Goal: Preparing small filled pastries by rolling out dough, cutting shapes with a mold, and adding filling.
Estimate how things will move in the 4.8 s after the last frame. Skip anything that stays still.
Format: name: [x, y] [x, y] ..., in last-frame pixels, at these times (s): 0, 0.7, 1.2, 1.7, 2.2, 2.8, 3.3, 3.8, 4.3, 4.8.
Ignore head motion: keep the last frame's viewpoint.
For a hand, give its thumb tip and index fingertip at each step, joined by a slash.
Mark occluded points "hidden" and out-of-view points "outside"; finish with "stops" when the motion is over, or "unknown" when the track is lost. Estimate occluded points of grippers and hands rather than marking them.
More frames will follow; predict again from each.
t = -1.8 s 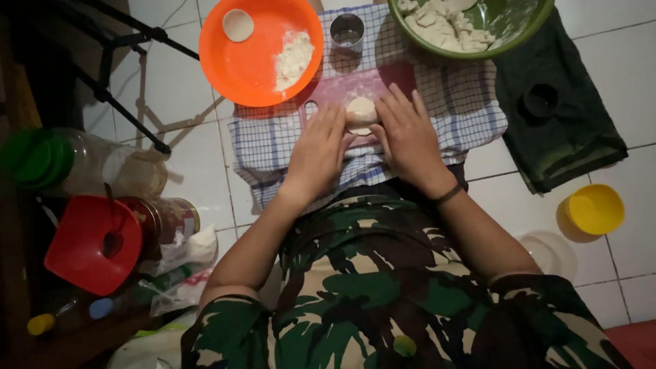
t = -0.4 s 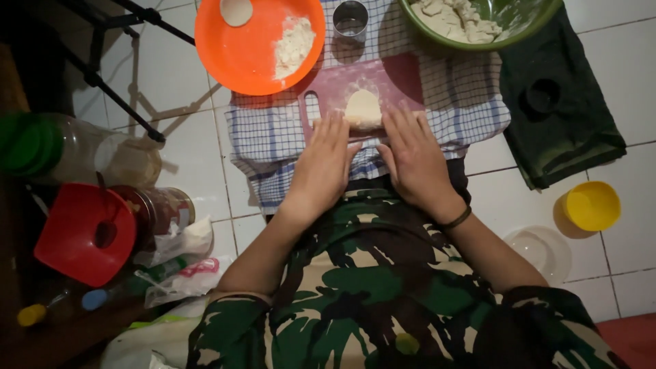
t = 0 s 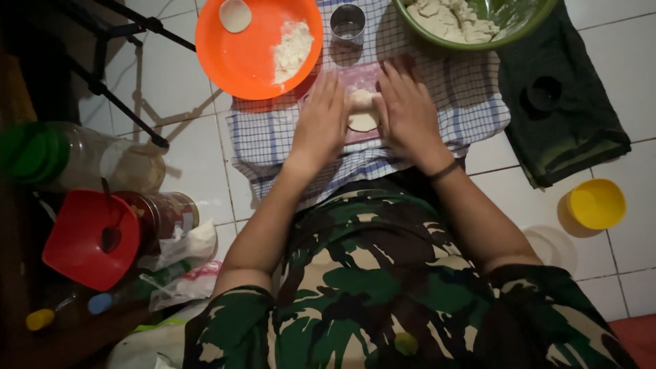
wooden rolling pin: [363, 98] [363, 98] [364, 108] [365, 113] [365, 89] [367, 104] [368, 122] [364, 105] [366, 109] [369, 123]
left hand: [348, 115]/[344, 86] [350, 108]/[342, 77] [356, 116]/[348, 92] [353, 134]/[347, 104] [354, 89]/[345, 64] [358, 113]/[351, 85] [356, 140]/[351, 113] [354, 111]/[344, 83] [359, 117]/[346, 88] [366, 152]/[352, 120]
right hand: [375, 99]/[381, 74] [376, 94]/[383, 67] [377, 109]/[379, 80] [376, 128]/[386, 91] [377, 80]/[383, 59] [375, 108]/[381, 75] [382, 135]/[384, 104] [375, 108]/[381, 81] [375, 117]/[378, 87] [379, 149]/[385, 114]

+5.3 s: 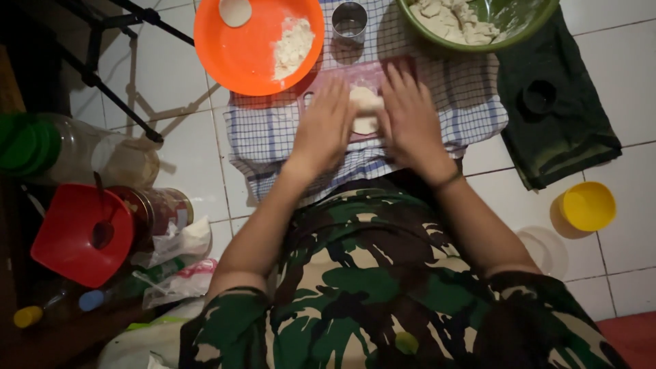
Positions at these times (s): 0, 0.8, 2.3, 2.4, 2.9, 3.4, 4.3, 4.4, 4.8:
wooden rolling pin: [367, 105] [370, 114] [415, 63] [416, 63] [416, 62] [414, 62] [364, 105] [364, 102] [371, 109]
flattened piece of dough: [365, 111] [365, 110] [365, 126] [365, 125] [366, 119] [366, 106] [362, 104] [363, 105] [369, 102]
left hand: [355, 112]/[345, 84] [362, 127]/[351, 99] [363, 153]/[380, 105] [364, 155]/[382, 108] [364, 144]/[374, 96] [374, 131]/[363, 72] [345, 105]/[342, 81] [348, 105]/[346, 82] [355, 123]/[353, 94]
right hand: [377, 110]/[382, 77] [372, 124]/[382, 89] [423, 79]/[427, 64] [423, 79]/[427, 64] [421, 78]/[429, 64] [419, 77]/[426, 62] [388, 121]/[370, 97] [386, 120]/[371, 93] [390, 115]/[394, 87]

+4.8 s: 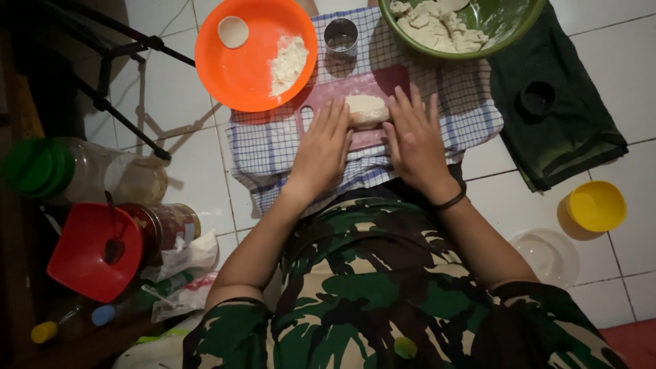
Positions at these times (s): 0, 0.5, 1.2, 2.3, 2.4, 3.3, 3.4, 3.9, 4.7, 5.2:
left hand: [352, 132]/[349, 104] [353, 114]/[345, 84] [359, 130]/[346, 96] [361, 112]/[350, 83] [361, 136]/[350, 103] [364, 134]/[351, 101] [362, 114]/[348, 84] [364, 146]/[351, 112] [363, 133]/[349, 102] [366, 150]/[352, 115]
right hand: [386, 122]/[389, 95] [381, 113]/[384, 84] [379, 124]/[381, 94] [376, 112]/[378, 85] [377, 133]/[382, 102] [376, 131]/[381, 100] [376, 112]/[377, 83] [377, 141]/[382, 111] [378, 128]/[382, 99] [380, 146]/[384, 114]

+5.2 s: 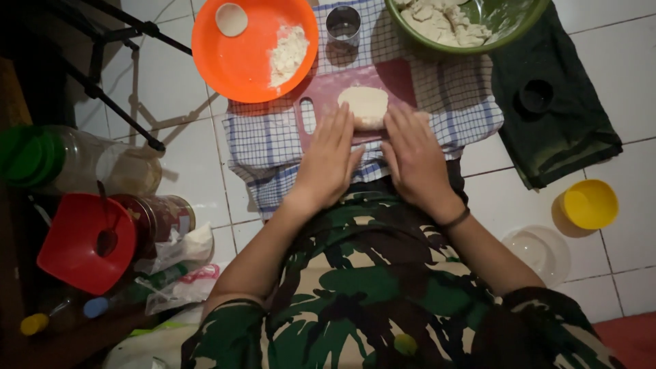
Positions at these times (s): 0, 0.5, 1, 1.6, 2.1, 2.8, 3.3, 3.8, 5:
wooden rolling pin: [372, 121] [368, 97] [370, 105] [373, 125] [370, 104] [370, 106] [370, 97] [374, 117] [369, 95]
left hand: [365, 148]/[353, 112] [363, 102]/[349, 71] [366, 116]/[351, 83] [366, 151]/[355, 114] [366, 114]/[353, 81] [361, 114]/[351, 81] [369, 104]/[358, 72] [374, 152]/[360, 114] [373, 103]/[355, 71]
right hand: [380, 144]/[384, 112] [378, 97]/[382, 73] [380, 115]/[383, 86] [383, 150]/[387, 116] [383, 111]/[383, 84] [384, 112]/[383, 85] [376, 101]/[377, 73] [379, 145]/[382, 113] [374, 95]/[380, 75]

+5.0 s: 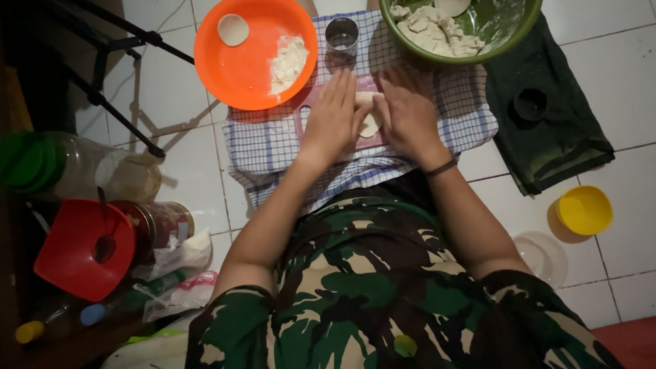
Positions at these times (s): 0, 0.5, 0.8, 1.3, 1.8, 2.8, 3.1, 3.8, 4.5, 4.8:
wooden rolling pin: [368, 99] [369, 104] [366, 100] [368, 100] [370, 117] [407, 71] [415, 71] stops
flattened piece of dough: [369, 117] [369, 115] [367, 115] [366, 111] [357, 101] [365, 115] stops
round metal dough cutter: [341, 36] [341, 36] [341, 36] [341, 36] [341, 36] [341, 36] [345, 34] [367, 101] stops
left hand: [371, 107]/[354, 76] [370, 122]/[355, 90] [369, 115]/[354, 83] [369, 117]/[355, 85] [369, 152]/[354, 116] [347, 83]/[353, 52] [349, 55]/[345, 41] [373, 125]/[364, 111] [352, 95]/[352, 85] [353, 95]/[353, 85]
right hand: [373, 99]/[378, 80] [376, 114]/[381, 86] [377, 104]/[376, 79] [375, 108]/[378, 79] [375, 147]/[380, 112] [426, 106]/[427, 94] [422, 105]/[426, 90] [376, 125]/[372, 82] [381, 114]/[382, 98] [384, 105]/[384, 97]

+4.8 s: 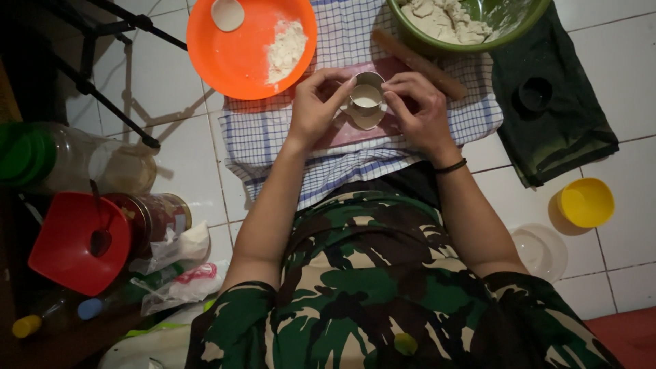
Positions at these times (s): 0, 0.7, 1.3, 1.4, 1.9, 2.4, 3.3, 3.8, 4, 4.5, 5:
left hand: [353, 88]/[353, 77] [359, 77]/[356, 78] [369, 76]/[363, 80] [368, 75]/[364, 79] stops
right hand: [385, 98]/[385, 90] [370, 115]/[364, 109] [356, 116]/[360, 116] [358, 112]/[360, 117] [375, 103]/[369, 112] stops

